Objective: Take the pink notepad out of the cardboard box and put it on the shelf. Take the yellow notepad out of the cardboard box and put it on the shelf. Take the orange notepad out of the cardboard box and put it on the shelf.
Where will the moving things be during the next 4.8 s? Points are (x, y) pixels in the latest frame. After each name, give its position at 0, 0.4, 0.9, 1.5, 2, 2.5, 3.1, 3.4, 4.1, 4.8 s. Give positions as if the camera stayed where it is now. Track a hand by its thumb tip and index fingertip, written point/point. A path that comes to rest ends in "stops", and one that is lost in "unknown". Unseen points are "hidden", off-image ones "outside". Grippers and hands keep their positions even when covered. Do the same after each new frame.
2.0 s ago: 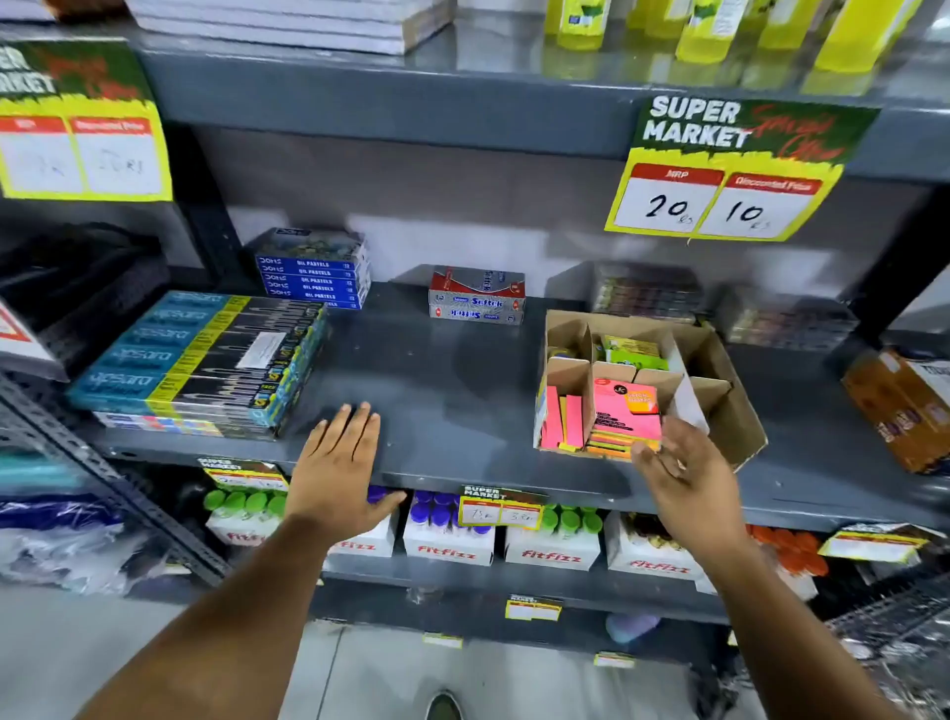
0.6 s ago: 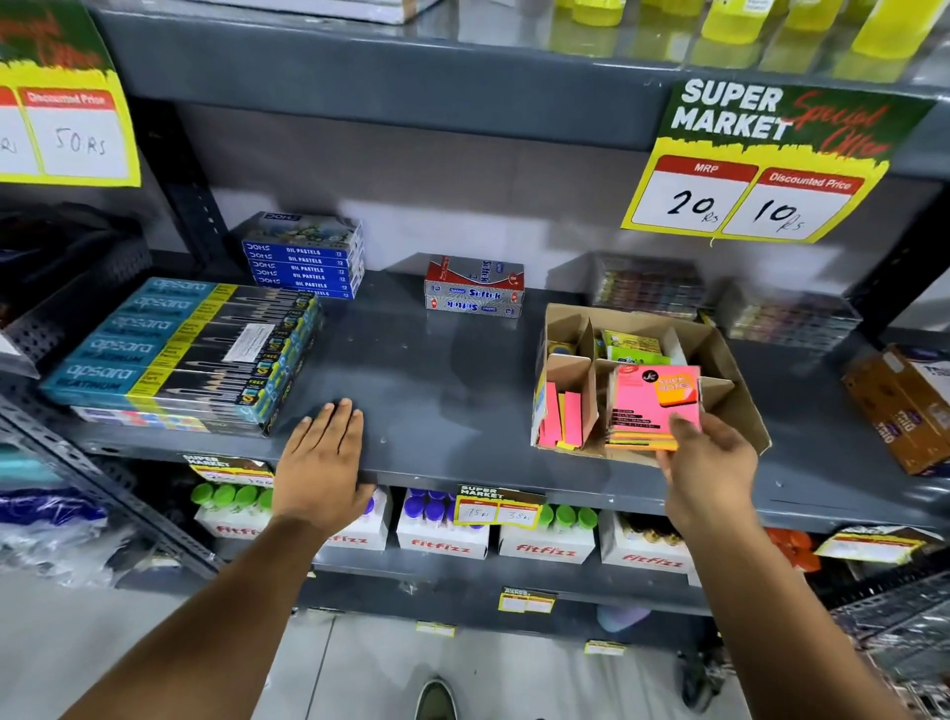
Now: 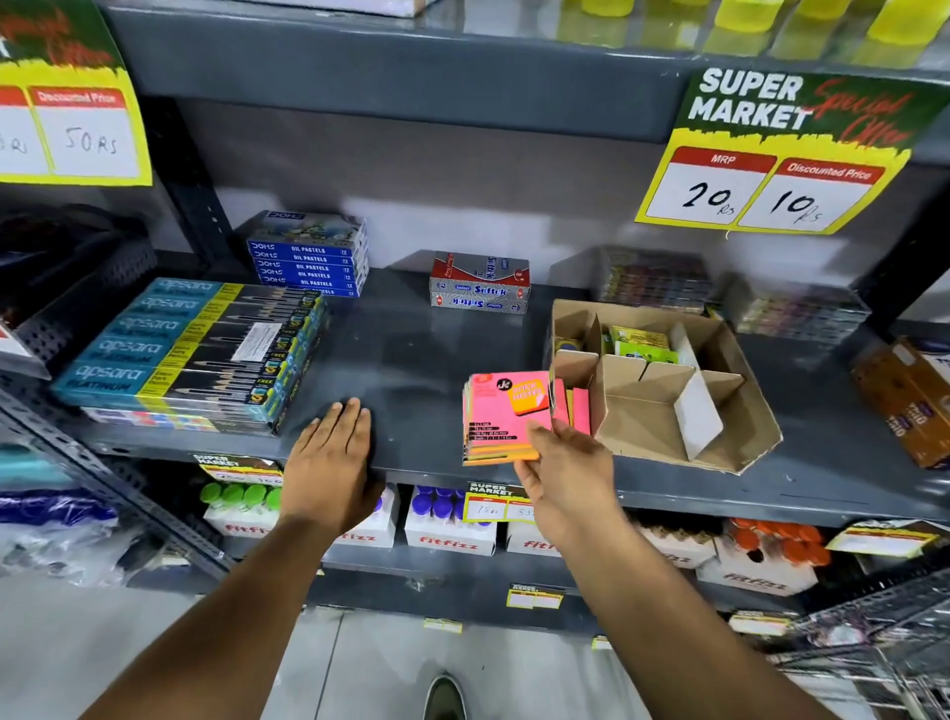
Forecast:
pink notepad: (509, 410) (509, 420) (500, 422) (424, 385) (406, 414) stops
yellow notepad: hidden hidden hidden (483, 411) (483, 411) (479, 415) (417, 345) (412, 351) stops
orange notepad: hidden hidden hidden hidden hidden hidden (515, 434) (515, 434) (497, 407) (483, 366)
right hand: (522, 425)/(529, 417) (523, 433)/(528, 426) (497, 438)/(494, 356) (420, 420)/(423, 336) (402, 447)/(407, 371) (505, 462)/(478, 371) (438, 379)/(429, 311) (431, 372)/(426, 305) (499, 426)/(481, 345) (484, 388)/(466, 325)

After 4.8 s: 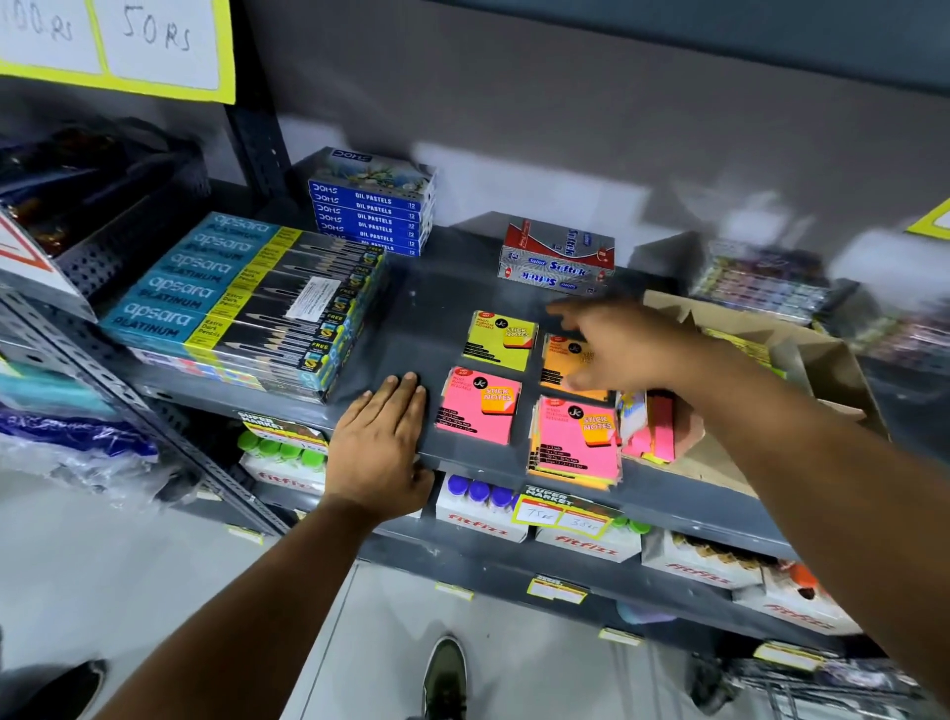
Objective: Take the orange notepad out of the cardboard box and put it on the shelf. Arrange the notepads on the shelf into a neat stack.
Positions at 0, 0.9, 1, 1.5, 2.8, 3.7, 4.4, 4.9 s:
pink notepad: (577, 438) (475, 383) (468, 398) (480, 405) stops
yellow notepad: hidden (569, 453) (569, 453) (569, 453) (490, 335) (499, 342) stops
orange notepad: hidden hidden hidden hidden (569, 447) (566, 336) (568, 364) (513, 295)
right hand: (558, 386)/(545, 310) (473, 421)/(468, 320) (466, 430)/(462, 331) (489, 426)/(488, 324) (498, 368)/(495, 292) (577, 381)/(566, 296) (570, 405)/(568, 342) (511, 331)/(510, 251)

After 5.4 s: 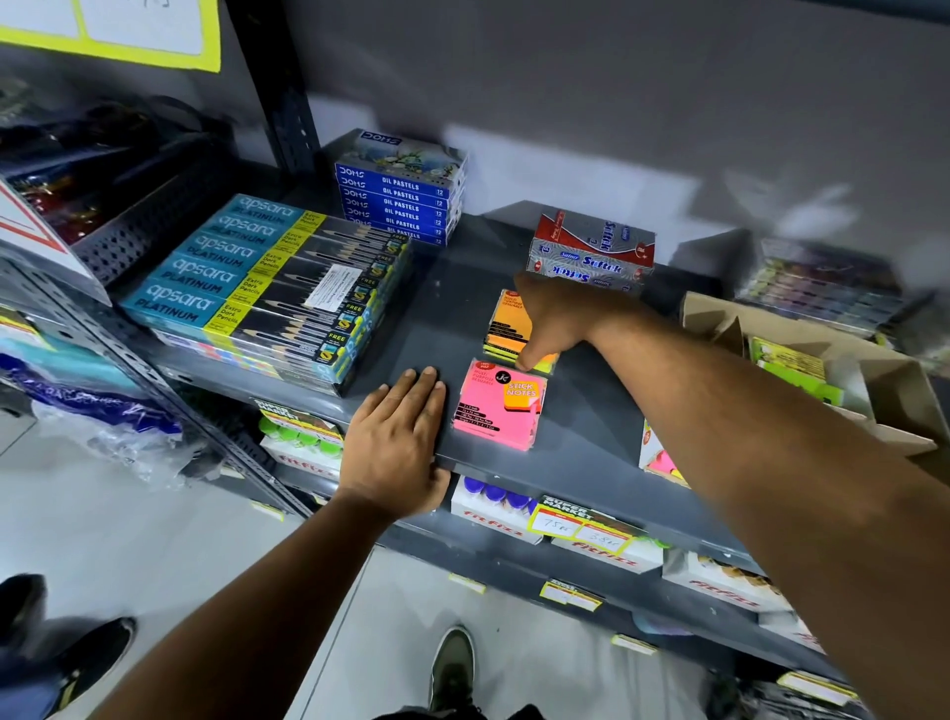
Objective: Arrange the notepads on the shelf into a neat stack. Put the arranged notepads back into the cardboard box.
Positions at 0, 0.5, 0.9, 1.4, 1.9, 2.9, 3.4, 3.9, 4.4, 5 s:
pink notepad: (500, 404) (500, 404) (500, 404) (486, 438) (483, 440) (851, 508) (758, 504) (739, 497) stops
orange notepad: (517, 324) (514, 312) (487, 380) (488, 386) (484, 388) (849, 427) (767, 447) (758, 449) (766, 456) (766, 456)
left hand: (432, 474)/(431, 394) (436, 472)/(432, 394) (436, 476)/(430, 393) (434, 474)/(430, 391) (435, 481)/(430, 392) (558, 513)/(515, 391) (564, 506)/(520, 395) stops
right hand: (519, 368)/(517, 301) (518, 367)/(516, 276) (498, 432)/(495, 347) (489, 453)/(496, 313) (495, 448)/(502, 362) (867, 524)/(873, 350) (774, 517)/(776, 381) (756, 517)/(764, 380) (750, 518)/(788, 362) (859, 467)/(821, 459)

